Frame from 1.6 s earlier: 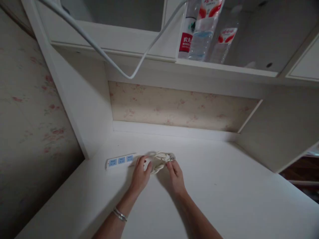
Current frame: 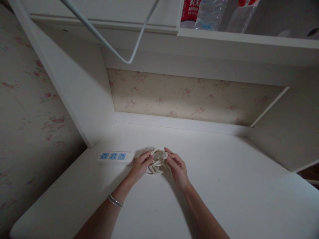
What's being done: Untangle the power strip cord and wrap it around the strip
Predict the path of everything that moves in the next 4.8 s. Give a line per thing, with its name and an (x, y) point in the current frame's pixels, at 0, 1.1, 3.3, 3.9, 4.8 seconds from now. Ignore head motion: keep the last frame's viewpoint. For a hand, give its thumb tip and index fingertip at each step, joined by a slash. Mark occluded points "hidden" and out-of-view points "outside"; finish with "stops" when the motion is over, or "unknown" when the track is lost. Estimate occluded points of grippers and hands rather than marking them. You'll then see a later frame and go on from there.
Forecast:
left hand: (154, 156)/(156, 152) (156, 158)/(155, 150) (147, 150)/(147, 158) (149, 153)/(149, 154) (154, 156)/(152, 157)
right hand: (169, 158)/(167, 159) (165, 159)/(166, 151) (160, 163)/(160, 165) (171, 159)/(168, 156) (164, 162)/(162, 158)

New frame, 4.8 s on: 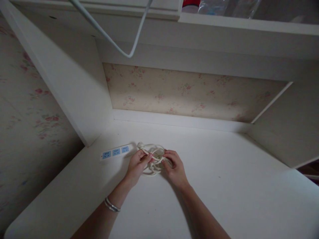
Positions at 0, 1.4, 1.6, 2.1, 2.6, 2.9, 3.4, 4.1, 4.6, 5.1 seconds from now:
white power strip with cord: (151, 159) (153, 160) (153, 160) (152, 161) (157, 163) (155, 158) (155, 159) (154, 163) (154, 165) (153, 165)
left hand: (154, 155)/(152, 156) (152, 153)/(152, 156) (149, 152)/(148, 153) (148, 151)/(149, 155) (155, 158)/(152, 149) (154, 158)/(153, 147) (148, 151)/(150, 151) (151, 155)/(154, 157) (156, 159)/(153, 160) (151, 159)/(156, 157)
right hand: (164, 160)/(162, 156) (165, 156)/(162, 157) (169, 154)/(167, 157) (182, 149)/(177, 155) (188, 147)/(183, 150) (185, 148)/(181, 147) (184, 147)/(181, 146) (180, 149)/(177, 145) (168, 155)/(165, 150) (179, 150)/(177, 144)

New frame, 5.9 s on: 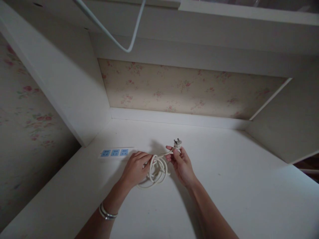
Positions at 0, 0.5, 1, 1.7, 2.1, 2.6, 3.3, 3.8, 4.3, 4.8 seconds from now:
white power strip with cord: (154, 167) (153, 167) (151, 167) (150, 162) (151, 160) (152, 159) (147, 163) (151, 162) (152, 160) (153, 158)
left hand: (152, 160)/(157, 158) (150, 161)/(157, 158) (150, 159)/(155, 159) (145, 155)/(150, 154) (145, 155)/(149, 154) (138, 146)/(139, 150) (130, 143)/(129, 146) (144, 148)/(147, 144) (149, 156)/(147, 152) (151, 161)/(151, 155)
right hand: (175, 150)/(173, 148) (163, 158)/(164, 157) (160, 162)/(159, 151) (155, 166)/(154, 168) (153, 169)/(152, 171) (165, 155)/(162, 158) (148, 203)/(148, 172) (180, 150)/(171, 157) (184, 146)/(182, 150) (180, 147)/(178, 150)

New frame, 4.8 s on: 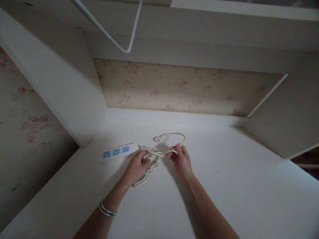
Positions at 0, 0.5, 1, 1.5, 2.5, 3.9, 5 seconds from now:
white power strip with cord: (152, 157) (150, 158) (152, 161) (154, 161) (153, 170) (159, 156) (159, 159)
left hand: (150, 160)/(150, 154) (147, 155)/(148, 155) (148, 157)/(154, 153) (154, 161)/(151, 156) (150, 157)/(149, 159) (140, 148)/(150, 151) (138, 180)/(143, 187)
right hand: (178, 145)/(176, 148) (177, 146)/(173, 149) (176, 146)/(172, 147) (175, 147)/(172, 146) (160, 154)/(156, 161) (173, 147)/(170, 150) (173, 146)/(170, 149)

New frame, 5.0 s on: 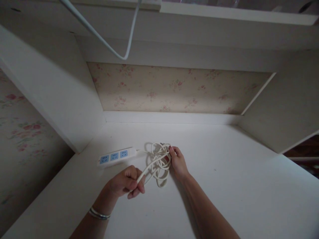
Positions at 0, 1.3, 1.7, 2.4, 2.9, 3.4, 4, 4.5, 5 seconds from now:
white power strip with cord: (157, 161) (157, 163) (161, 158) (163, 156) (161, 156) (157, 151) (155, 148) (156, 148) (157, 145)
left hand: (135, 184)/(141, 191) (145, 175)/(153, 164) (139, 164)/(138, 152) (145, 155)/(144, 147) (146, 157)/(147, 158) (134, 151)/(134, 155) (131, 153)/(132, 158) (139, 155)/(136, 165) (152, 163)/(153, 161)

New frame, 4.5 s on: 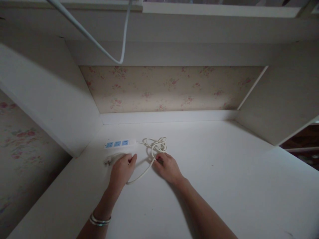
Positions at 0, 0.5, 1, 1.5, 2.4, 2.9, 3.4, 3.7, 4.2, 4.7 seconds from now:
white power strip with cord: (153, 147) (153, 145) (148, 148) (147, 152) (147, 155) (144, 152) (148, 153) (145, 149) (146, 153) (147, 155)
left hand: (136, 156)/(133, 166) (149, 163)/(150, 160) (149, 160)/(151, 159) (148, 161)/(146, 163) (148, 161)/(143, 164) (144, 156)/(145, 161) (145, 158)/(144, 162) (147, 160)/(146, 162) (143, 156)/(143, 161) (147, 161)/(150, 163)
right hand: (155, 161)/(156, 161) (159, 157)/(157, 158) (152, 163)/(151, 165) (168, 148)/(170, 149) (161, 152)/(159, 149) (158, 153)/(156, 154) (174, 145)/(177, 138) (152, 168)/(143, 159) (164, 153)/(161, 149) (159, 158)/(157, 155)

